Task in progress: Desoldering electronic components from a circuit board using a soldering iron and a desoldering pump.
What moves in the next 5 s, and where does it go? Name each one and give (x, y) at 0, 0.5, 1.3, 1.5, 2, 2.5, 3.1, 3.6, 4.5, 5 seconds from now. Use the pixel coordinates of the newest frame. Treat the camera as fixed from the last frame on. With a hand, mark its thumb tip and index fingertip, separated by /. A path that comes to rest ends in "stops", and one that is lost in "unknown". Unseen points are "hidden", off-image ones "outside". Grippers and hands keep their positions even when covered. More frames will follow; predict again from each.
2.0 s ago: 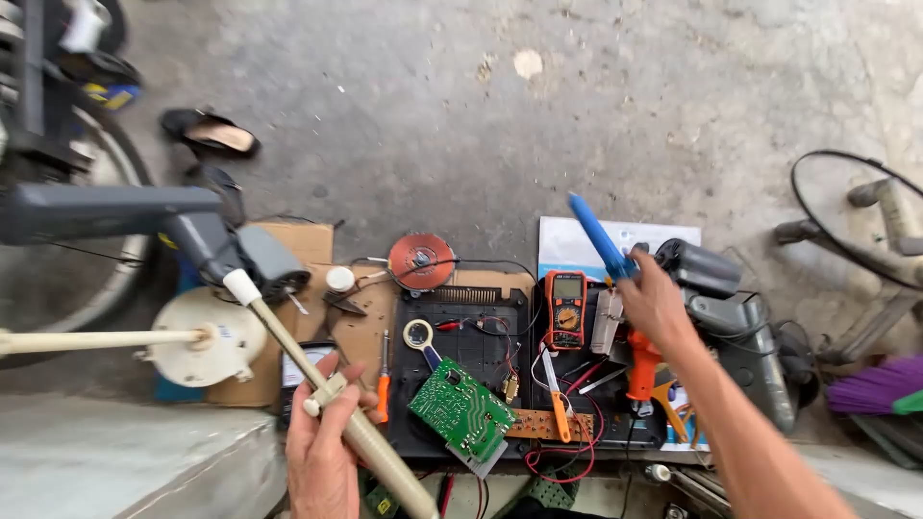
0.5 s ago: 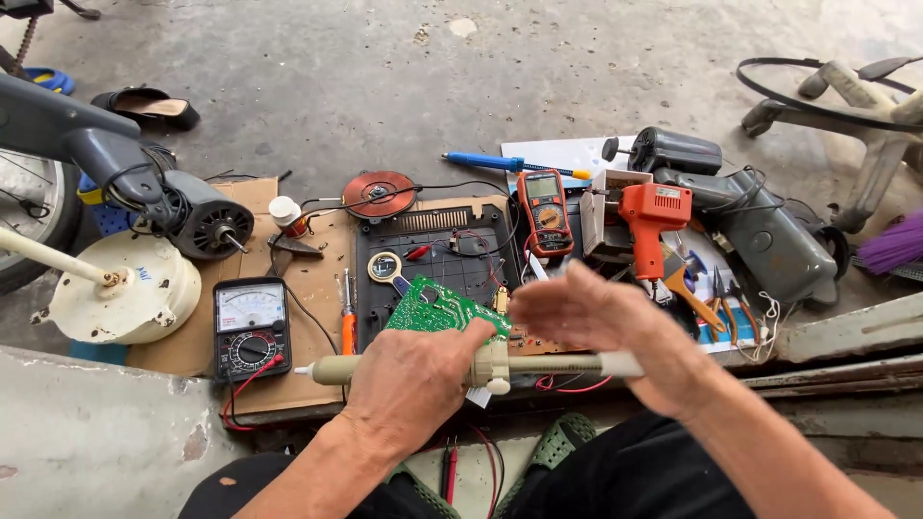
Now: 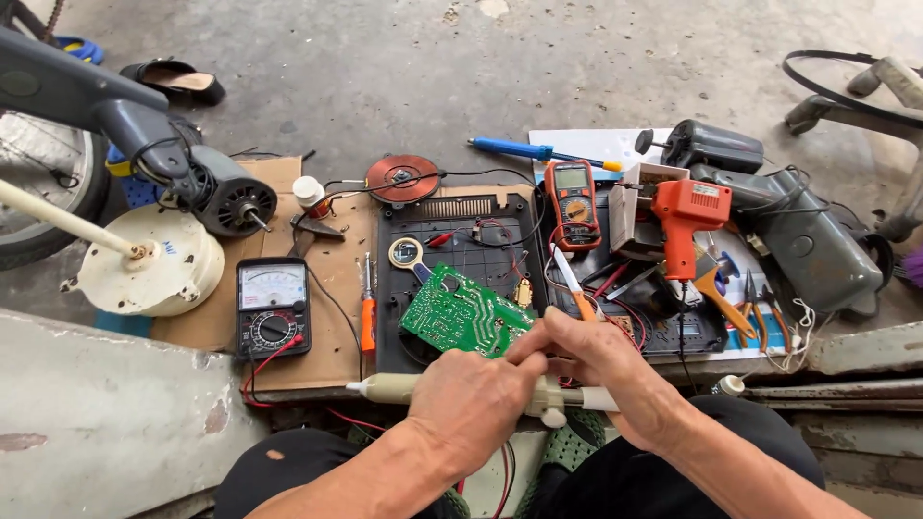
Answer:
long beige desoldering pump: (531, 396) (508, 346) (321, 292) (311, 302) (305, 348) (305, 358) (308, 313) (310, 287) (354, 327) (414, 355)
orange soldering gun: (688, 213) (688, 213) (696, 204) (708, 200) (760, 191) (715, 179) (723, 192) (611, 275) (561, 290) (566, 286)
left hand: (508, 378)/(517, 373) (510, 355)/(503, 336) (326, 275)/(338, 290) (319, 273)/(328, 286) (330, 321)/(332, 325) (326, 326)/(331, 340) (336, 285)/(313, 291) (323, 255)/(325, 266) (371, 300)/(374, 308) (427, 338)/(432, 338)
right hand: (551, 313)/(511, 365) (719, 234)/(629, 268) (670, 223)/(676, 234) (682, 212)/(683, 224) (711, 208)/(717, 227) (680, 203)/(688, 215) (695, 203)/(702, 205) (569, 292)/(581, 263) (529, 300)/(538, 288) (533, 295)/(552, 271)

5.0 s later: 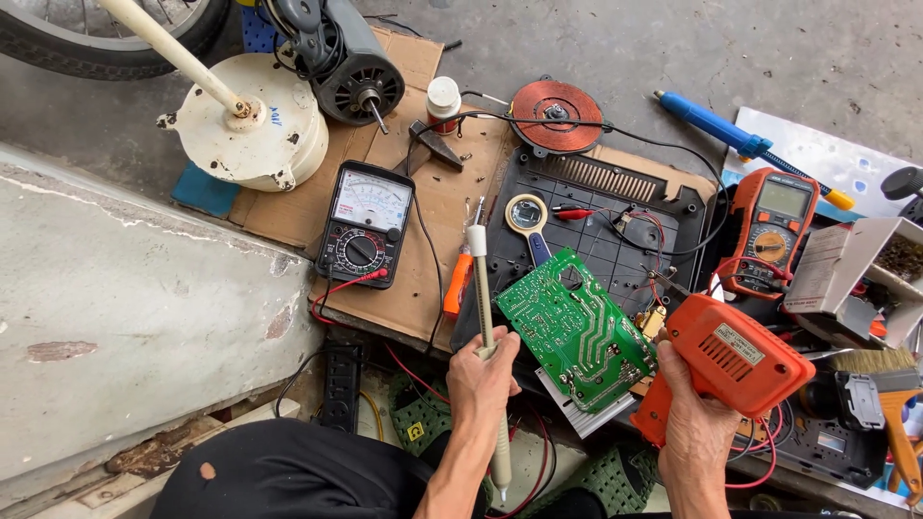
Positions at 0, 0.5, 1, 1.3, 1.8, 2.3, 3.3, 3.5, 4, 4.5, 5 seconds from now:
long beige desoldering pump: (487, 346) (436, 297) (421, 250) (437, 260) (441, 274) (436, 278) (433, 275) (433, 275) (427, 278) (413, 274) (417, 277)
orange soldering gun: (721, 360) (702, 352) (646, 347) (637, 345) (642, 344) (637, 342) (755, 350) (752, 351) outside outside outside
left hand: (512, 338)/(513, 332) (464, 273)/(465, 282) (437, 215)/(442, 230) (470, 232)/(453, 232) (478, 247)/(458, 253) (470, 251)/(452, 257) (469, 251)/(451, 256) (471, 249)/(450, 255) (462, 250)/(442, 253) (449, 242)/(425, 251) (452, 242)/(425, 249)
right hand: (668, 348)/(704, 325) (644, 343)/(661, 324) (596, 350)/(590, 357) (591, 348)/(587, 354) (597, 347)/(592, 351) (594, 346)/(592, 350) (711, 336)/(684, 334) (707, 336)/(681, 333) (917, 330)/(882, 330) outside outside

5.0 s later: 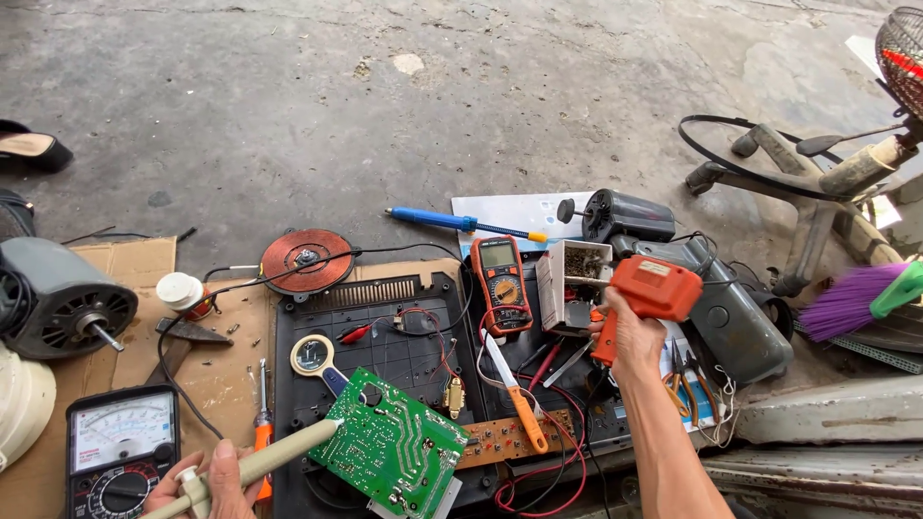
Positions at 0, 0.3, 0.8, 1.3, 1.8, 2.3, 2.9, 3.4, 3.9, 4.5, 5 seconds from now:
long beige desoldering pump: (193, 497) (198, 497) (183, 509) (188, 506) (177, 510) (174, 513) (184, 510) stops
orange soldering gun: (649, 293) (666, 311) (451, 418) (436, 423) stops
left hand: (221, 440)/(197, 460) (220, 451)/(205, 455) (210, 462)/(198, 470) (211, 459)/(202, 467) (198, 464)/(191, 469) stops
right hand: (610, 291)/(613, 293) (616, 306)/(624, 310) (421, 445)/(426, 446) (406, 452)/(410, 450) (407, 444)/(407, 439) (406, 448)/(409, 445) (408, 445)/(411, 441) stops

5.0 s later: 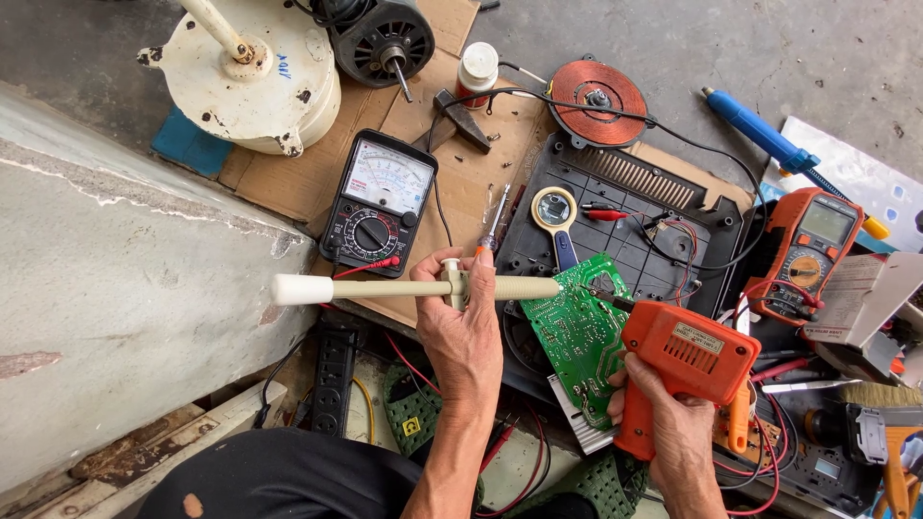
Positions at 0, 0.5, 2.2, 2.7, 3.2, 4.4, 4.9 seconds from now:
long beige desoldering pump: (450, 287) (450, 286) (508, 312) (528, 298) (481, 290) (442, 290) (448, 292)
left hand: (482, 256)/(465, 260) (483, 254)/(466, 262) (538, 307)/(534, 308) (547, 294)/(539, 303) (522, 283)/(494, 261) (475, 259)/(459, 257) (484, 263)/(467, 261)

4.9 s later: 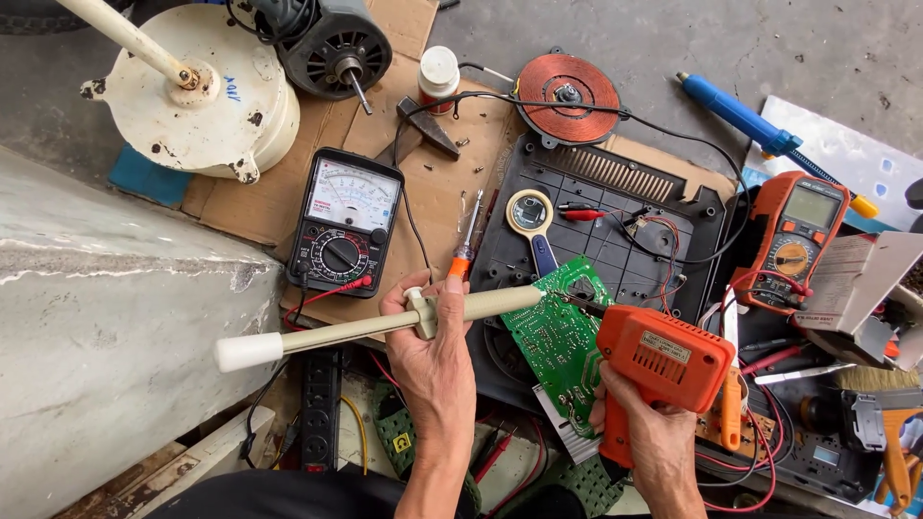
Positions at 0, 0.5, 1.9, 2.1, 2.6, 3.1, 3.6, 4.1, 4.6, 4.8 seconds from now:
long beige desoldering pump: (415, 316) (417, 315) (411, 290) (403, 277) (416, 265) stops
left hand: (450, 283)/(435, 280) (448, 285)/(432, 281) (433, 254)/(411, 251) (433, 243)/(419, 240) (439, 228)/(433, 237) (442, 222)/(444, 236) stops

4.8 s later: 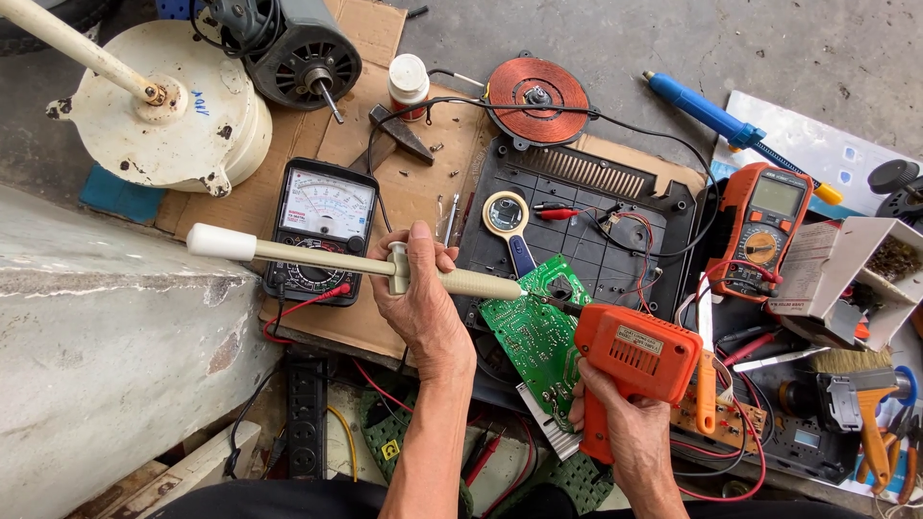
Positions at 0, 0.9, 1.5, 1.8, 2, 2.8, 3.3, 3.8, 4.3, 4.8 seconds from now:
long beige desoldering pump: (394, 268) (404, 263) (413, 260) (380, 260) (375, 268) (584, 488) (630, 508) (652, 494) (428, 271) (414, 260)
orange soldering gun: (630, 359) (630, 358) (629, 358) (667, 364) (683, 363) outside (797, 426) (838, 418) (700, 382) (636, 360)
left hand: (415, 228)/(416, 241) (423, 225)/(424, 236) (437, 220)/(436, 243) (404, 216)/(405, 233) (399, 225)/(398, 240) (555, 480)/(613, 466) (613, 476)/(642, 475) (639, 471)/(661, 459) (502, 245)/(478, 236) (422, 238)/(445, 225)
right hand: (588, 368)/(587, 365) (587, 366)/(586, 363) (588, 366)/(585, 364) (618, 361)/(616, 351) (632, 360)/(632, 345) (853, 418)/(831, 383) (729, 439)/(715, 397) (768, 418)/(749, 382) (649, 396)/(649, 381) (595, 369)/(582, 379)

